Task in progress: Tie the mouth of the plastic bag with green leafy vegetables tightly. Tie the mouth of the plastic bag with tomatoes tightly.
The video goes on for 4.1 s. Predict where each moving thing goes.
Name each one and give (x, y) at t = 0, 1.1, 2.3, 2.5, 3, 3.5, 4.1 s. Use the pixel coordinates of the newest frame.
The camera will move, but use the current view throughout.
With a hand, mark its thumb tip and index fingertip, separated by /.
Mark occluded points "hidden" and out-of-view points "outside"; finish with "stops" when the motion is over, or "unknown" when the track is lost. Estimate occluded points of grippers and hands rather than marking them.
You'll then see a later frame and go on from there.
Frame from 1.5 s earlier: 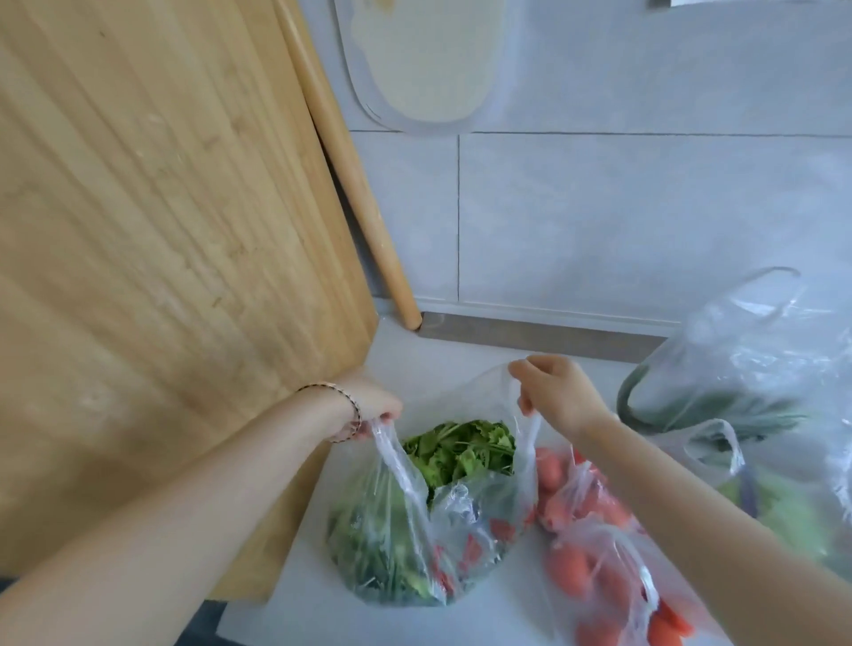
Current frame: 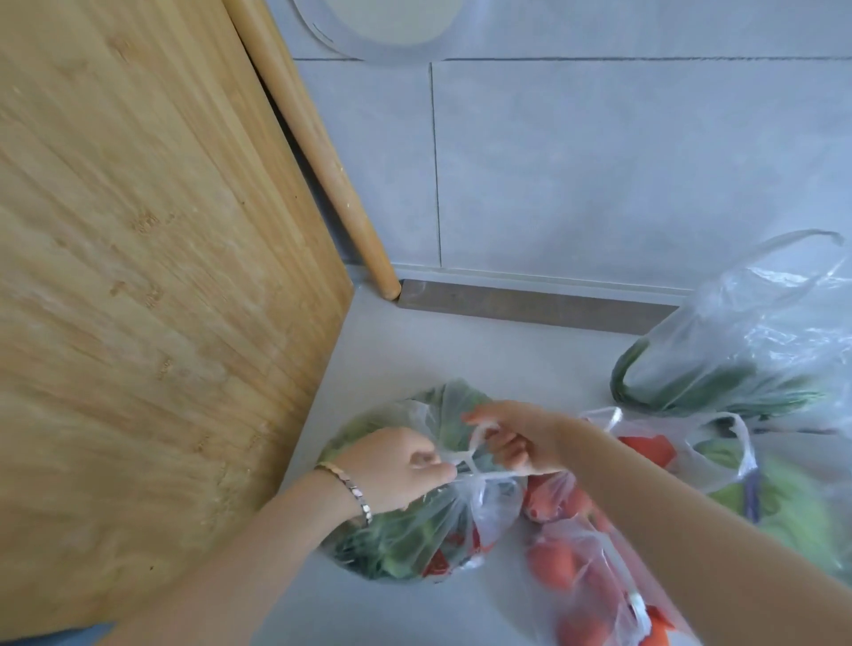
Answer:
plastic bag of leafy greens: (419, 493) (417, 489) (407, 499) (419, 481) (422, 483) (414, 480) (399, 463)
left hand: (457, 463)/(427, 485) (405, 477)/(422, 436) (467, 477)/(464, 438) (415, 432)/(388, 455) (445, 468)/(402, 476) (377, 428)/(354, 451) (617, 432)/(561, 426)
right hand: (464, 429)/(485, 438) (448, 475)/(461, 471) (438, 492)/(434, 477) (490, 463)/(502, 471) (448, 417)/(470, 427) (480, 402)/(487, 412) (670, 373)/(658, 361)

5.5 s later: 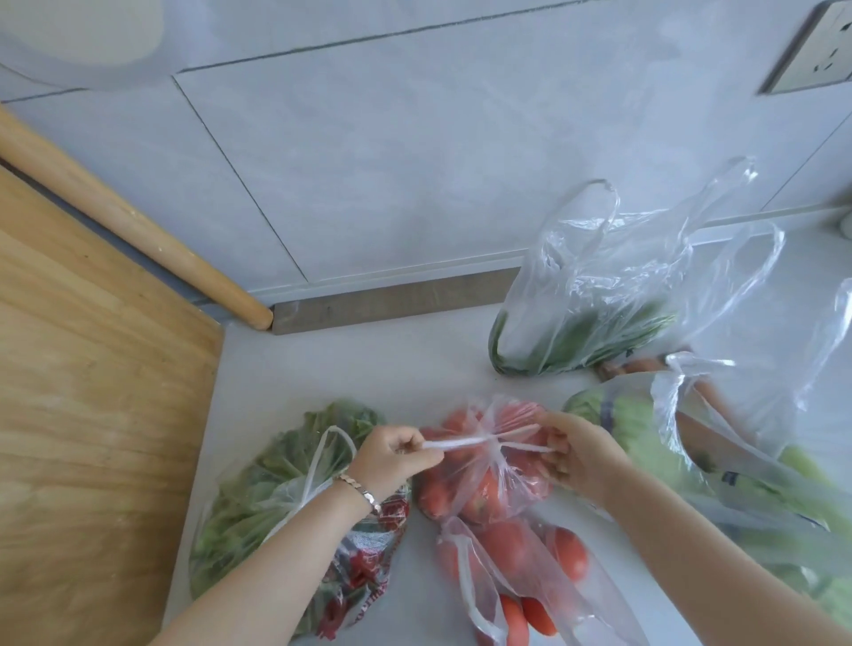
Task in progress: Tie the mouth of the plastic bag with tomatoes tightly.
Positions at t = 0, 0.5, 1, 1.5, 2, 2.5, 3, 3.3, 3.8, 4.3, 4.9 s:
plastic bag of tomatoes: (516, 575) (516, 575) (516, 575) (516, 575) (516, 575) (516, 575) (516, 575) (516, 575) (517, 563) (495, 544) (507, 566)
left hand: (444, 446)/(422, 464) (479, 454)/(466, 457) (430, 445)/(425, 472) (469, 436)/(472, 392) (500, 456)/(501, 400) (471, 416)/(463, 451) (447, 496)/(420, 510) (434, 443)/(422, 427) (485, 536)/(488, 551) (419, 555)/(437, 497) (532, 573)/(528, 559)
right hand: (526, 418)/(532, 427) (504, 388)/(529, 393) (527, 393)/(541, 411) (484, 458)/(468, 434) (483, 463)/(468, 445) (497, 407)/(529, 415) (512, 406)/(517, 400) (508, 416)/(512, 410) (605, 597)/(633, 609) (545, 537)/(509, 522) (535, 565)/(584, 569)

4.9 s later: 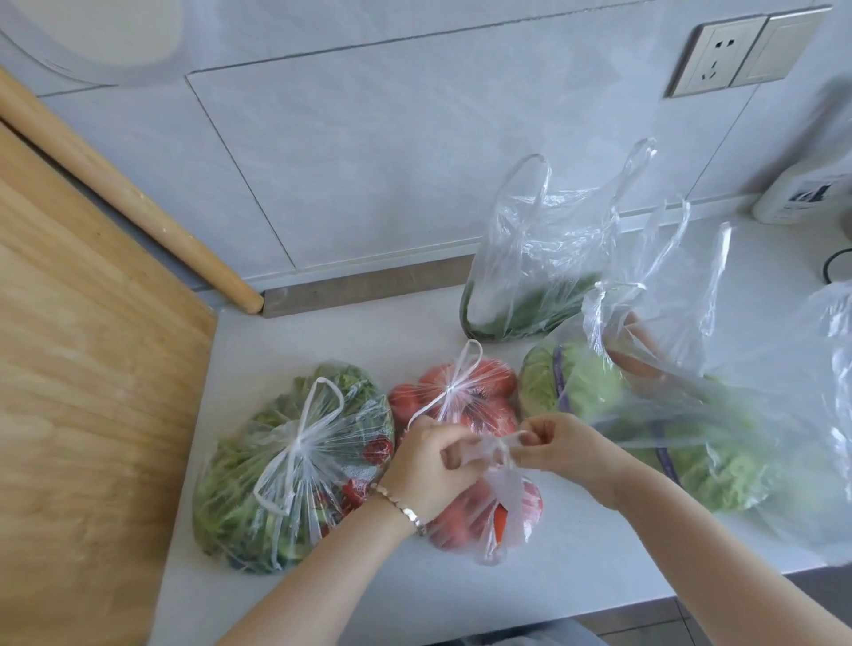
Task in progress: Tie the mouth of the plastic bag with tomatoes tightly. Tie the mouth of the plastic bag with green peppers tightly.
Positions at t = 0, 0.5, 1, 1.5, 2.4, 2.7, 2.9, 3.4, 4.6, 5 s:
left hand: (493, 462)/(489, 450) (463, 488)/(450, 498) (436, 513)/(416, 536) (421, 534)/(404, 545) (494, 483)/(492, 442) (503, 476)/(494, 463) (444, 451)/(427, 474) (468, 490)/(443, 509) (536, 214)/(531, 209) (546, 178)/(558, 180)
right hand: (496, 457)/(533, 449) (494, 470)/(526, 480) (514, 453)/(544, 472) (517, 473)/(547, 468) (471, 505)/(450, 465) (475, 481)/(456, 474) (527, 440)/(551, 457) (498, 436)/(512, 442) (654, 195)/(652, 196) (615, 180)/(632, 178)

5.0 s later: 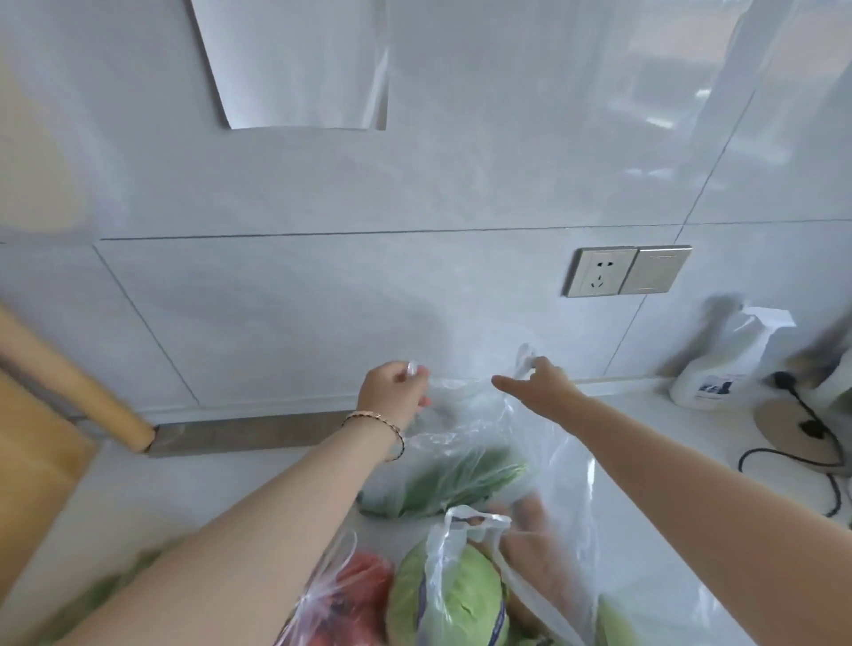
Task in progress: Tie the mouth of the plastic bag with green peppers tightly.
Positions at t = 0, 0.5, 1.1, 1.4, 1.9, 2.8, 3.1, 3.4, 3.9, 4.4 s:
plastic bag of green peppers: (446, 459) (339, 479) (271, 513) (321, 516) (328, 512) outside outside outside outside outside
left hand: (419, 377)/(426, 385) (278, 395)/(308, 392) (340, 537)/(360, 503) (326, 526)/(336, 507) (286, 503)/(247, 525) (94, 523)/(88, 516) (248, 615)/(278, 586) outside/(319, 599) outside outside
right hand: (495, 380)/(520, 374) (429, 396)/(406, 404) (307, 562)/(298, 546) (360, 522)/(372, 516) (368, 495)/(397, 488) (320, 453)/(358, 479) outside/(252, 640) outside (342, 599)/(355, 631) (335, 568)/(345, 584)

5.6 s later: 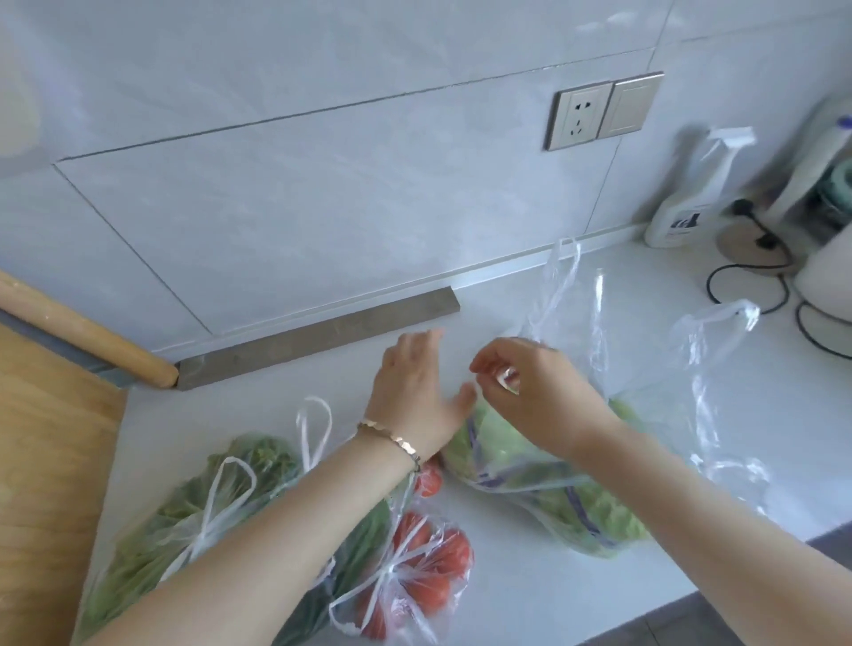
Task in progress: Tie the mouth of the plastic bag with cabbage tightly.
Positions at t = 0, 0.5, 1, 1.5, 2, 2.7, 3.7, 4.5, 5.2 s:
plastic bag of cabbages: (546, 477) (573, 472) (598, 460) (607, 450) (590, 463) (575, 463) (564, 469) (552, 464) (550, 482)
left hand: (473, 377)/(439, 321) (548, 360)/(529, 378) (521, 327)/(531, 362) (501, 345)/(531, 368) (557, 387)/(562, 336) (585, 398)/(584, 407) (578, 434)/(561, 456) (572, 444)/(560, 461) (575, 406)/(573, 374)
right hand: (480, 372)/(466, 367) (670, 497)/(700, 497) (644, 381)/(654, 408) (644, 331)/(640, 342) (599, 395)/(589, 390) (601, 403)/(601, 406) (549, 410)/(585, 388) (551, 365)/(580, 380) (572, 421)/(548, 401)

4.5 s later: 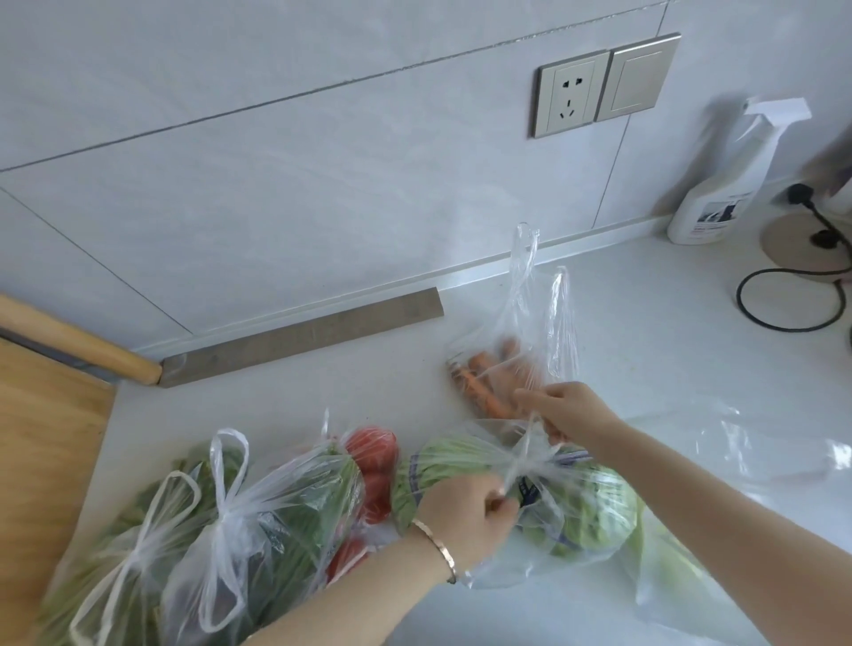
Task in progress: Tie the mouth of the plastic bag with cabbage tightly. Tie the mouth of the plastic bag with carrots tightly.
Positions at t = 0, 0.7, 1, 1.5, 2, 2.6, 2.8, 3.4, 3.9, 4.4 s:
plastic bag of cabbages: (516, 499) (511, 516) (510, 517) (512, 510) (507, 506) (505, 495) stops
plastic bag of carrots: (503, 377) (503, 377) (503, 377) (503, 377) (503, 377) (503, 377) (503, 377) (528, 365) (499, 381) (497, 425)
left hand: (516, 497)/(497, 517) (521, 455)/(526, 414) (542, 462)/(546, 432) (508, 440)/(482, 479) (521, 530)/(497, 530) (471, 340)/(477, 349) (502, 250)/(499, 238) (513, 232)/(507, 229) (414, 340)/(438, 308) (503, 347)/(526, 335)
right hand: (510, 397)/(539, 419) (512, 475)/(490, 447) (505, 473)/(520, 470) (554, 436)/(565, 445) (518, 432)/(551, 440) (557, 315)/(589, 310) (536, 297)/(565, 307) (609, 271)/(597, 282) (584, 319)/(553, 297) (495, 385)/(480, 378)

